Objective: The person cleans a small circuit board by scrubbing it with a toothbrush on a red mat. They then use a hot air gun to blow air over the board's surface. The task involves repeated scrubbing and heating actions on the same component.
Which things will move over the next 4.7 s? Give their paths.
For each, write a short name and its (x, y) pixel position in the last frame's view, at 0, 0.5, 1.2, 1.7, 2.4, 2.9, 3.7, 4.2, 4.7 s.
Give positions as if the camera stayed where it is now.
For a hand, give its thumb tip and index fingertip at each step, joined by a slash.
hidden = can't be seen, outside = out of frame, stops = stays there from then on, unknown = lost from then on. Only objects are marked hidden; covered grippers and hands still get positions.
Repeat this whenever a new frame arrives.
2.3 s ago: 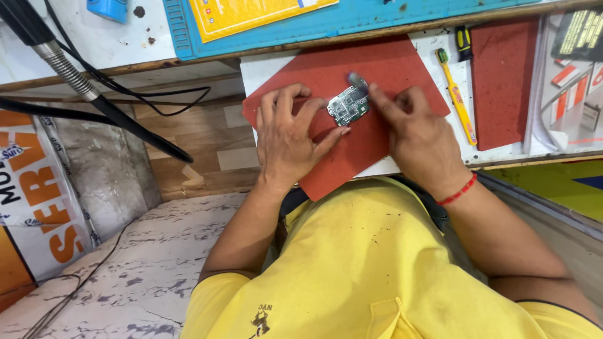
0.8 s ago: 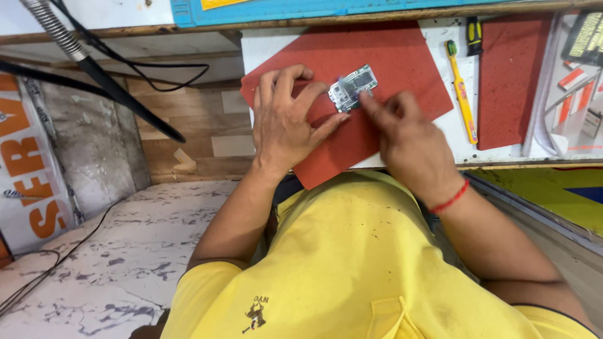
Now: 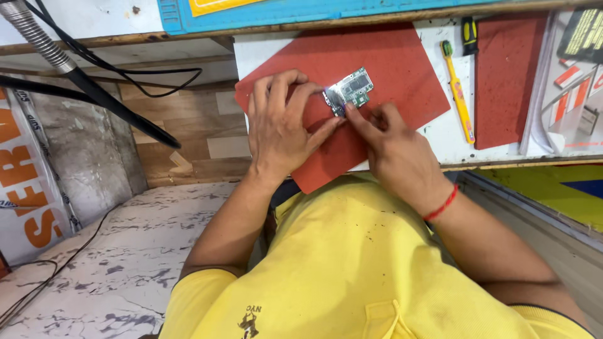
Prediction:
purple toothbrush: (344, 106) (344, 103) (337, 92) (365, 77) (367, 76) (373, 81) (375, 95) (368, 85) (359, 88)
right hand: (376, 140)/(349, 110) (377, 138)/(351, 106) (371, 128)/(343, 95) (388, 118)/(369, 80) (394, 118)/(371, 82) (399, 121)/(379, 84) (397, 131)/(379, 96) (397, 127)/(372, 88) (393, 127)/(363, 94)

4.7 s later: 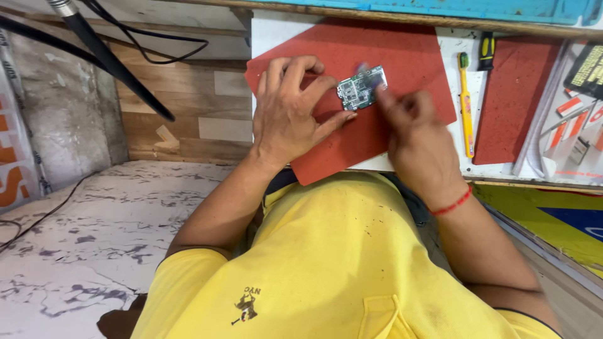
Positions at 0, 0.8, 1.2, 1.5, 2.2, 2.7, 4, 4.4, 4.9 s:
purple toothbrush: (374, 83) (352, 89) (380, 78) (369, 96) (374, 82) (363, 100) (398, 120) (392, 121) (400, 83)
left hand: (350, 117)/(332, 83) (347, 117)/(335, 82) (350, 118)/(336, 83) (350, 116)/(338, 82) (351, 114)/(336, 84) (349, 116)/(332, 82) outside outside (361, 128)/(347, 76)
right hand: (402, 126)/(378, 89) (382, 134)/(360, 97) (399, 118)/(383, 80) (394, 137)/(375, 100) (395, 128)/(378, 89) (398, 135)/(368, 100) (401, 139)/(406, 105) (394, 140)/(397, 110) (409, 123)/(407, 81)

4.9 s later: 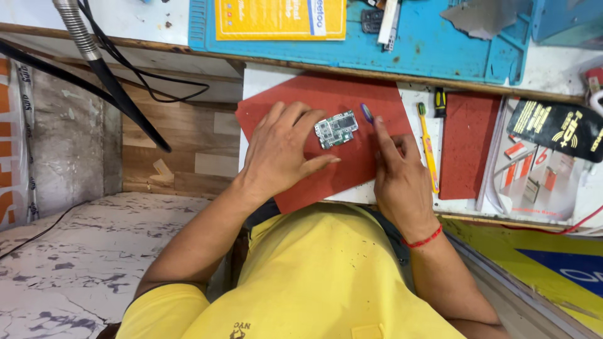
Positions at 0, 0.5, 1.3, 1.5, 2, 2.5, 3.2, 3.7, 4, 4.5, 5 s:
purple toothbrush: (372, 121) (336, 134) (350, 116) (338, 124) (351, 123) (357, 124) (345, 113) (357, 108) (350, 111) (341, 123) (353, 136)
small green circuit board: (336, 129) (341, 124) (339, 119) (340, 119) (339, 122) (340, 122) (342, 118) stops
left hand: (337, 160)/(324, 114) (329, 148)/(318, 120) (328, 146)/(315, 124) (330, 144)/(315, 123) (329, 148)/(317, 120) (331, 146)/(318, 119) stops
right hand: (382, 157)/(378, 120) (361, 165)/(337, 133) (371, 154)/(351, 119) (361, 162)/(342, 127) (372, 162)/(355, 126) (373, 162)/(359, 124) (371, 152)/(350, 118) (376, 143)/(361, 109) (373, 149)/(353, 115) (364, 156)/(345, 125) (374, 176)/(358, 139)

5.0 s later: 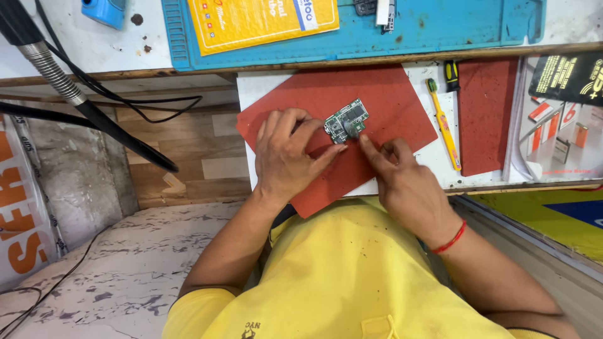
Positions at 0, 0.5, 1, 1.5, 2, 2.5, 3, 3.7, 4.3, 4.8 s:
purple toothbrush: (358, 136) (346, 124) (336, 139) (345, 167) (348, 153) (350, 142) (352, 139) (349, 150) (359, 127) (361, 124)
small green circuit board: (346, 121) (346, 118) (345, 126) (348, 167) (355, 150) (357, 136) (356, 133) (351, 140) (351, 135) (348, 133)
left hand: (339, 149)/(320, 122) (337, 149)/(321, 122) (332, 154)/(318, 124) (339, 194)/(323, 167) (346, 175)/(328, 145) (348, 162)/(327, 131) (347, 162)/(327, 131) (341, 165)/(325, 136) (343, 161)/(324, 135) (339, 160)/(321, 131)
right hand: (384, 174)/(364, 138) (380, 157)/(351, 125) (367, 171)/(342, 137) (378, 197)/(354, 165) (381, 177)/(357, 147) (385, 165)/(360, 136) (388, 165)/(360, 132) (381, 175)/(355, 144) (388, 160)/(366, 127) (388, 157)/(364, 124)

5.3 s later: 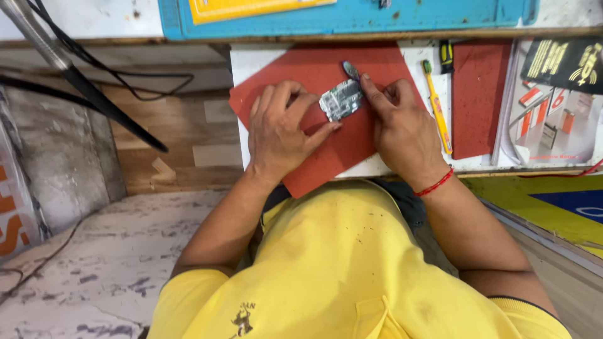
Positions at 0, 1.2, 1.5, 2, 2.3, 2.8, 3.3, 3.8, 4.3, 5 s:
purple toothbrush: (359, 80) (361, 86) (343, 103) (344, 115) (346, 120) (345, 116) (359, 86) (365, 81) (331, 103) (332, 119)
small green circuit board: (342, 100) (342, 98) (344, 95) (345, 97) (345, 95) (347, 96) (348, 96) (347, 96) (345, 97) (355, 98)
left hand: (336, 127)/(318, 99) (336, 128)/(316, 100) (333, 127)/(316, 94) (333, 126)/(317, 92) (334, 126)/(316, 91) (337, 126)/(321, 96) (337, 127)/(321, 97) (338, 126)/(320, 97) (324, 121)/(336, 117) (310, 148)/(329, 121)
right hand: (382, 120)/(359, 87) (380, 134)/(358, 98) (375, 133)/(347, 104) (373, 146)/(350, 109) (380, 149)/(353, 113) (382, 152)/(354, 118) (381, 135)/(356, 102) (381, 124)/(360, 92) (338, 155)/(343, 113) (383, 118)/(362, 89)

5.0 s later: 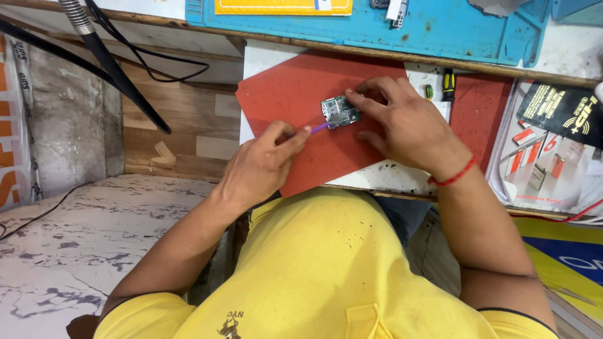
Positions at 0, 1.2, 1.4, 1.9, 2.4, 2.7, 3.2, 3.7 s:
purple toothbrush: (318, 128) (305, 107) (322, 130) (313, 112) (312, 118) (309, 111) (309, 113) (318, 123)
left hand: (293, 153)/(314, 130) (293, 137)/(301, 113) (300, 150)/(310, 127) (297, 135)/(303, 114) (296, 141)/(304, 119) (298, 143)/(305, 120) (299, 149)/(305, 124) (296, 150)/(309, 126)
right hand: (367, 133)/(349, 103) (351, 125)/(354, 89) (350, 122)/(355, 89) (350, 123)/(352, 90) (350, 122)/(350, 89) (356, 117)/(351, 90) stops

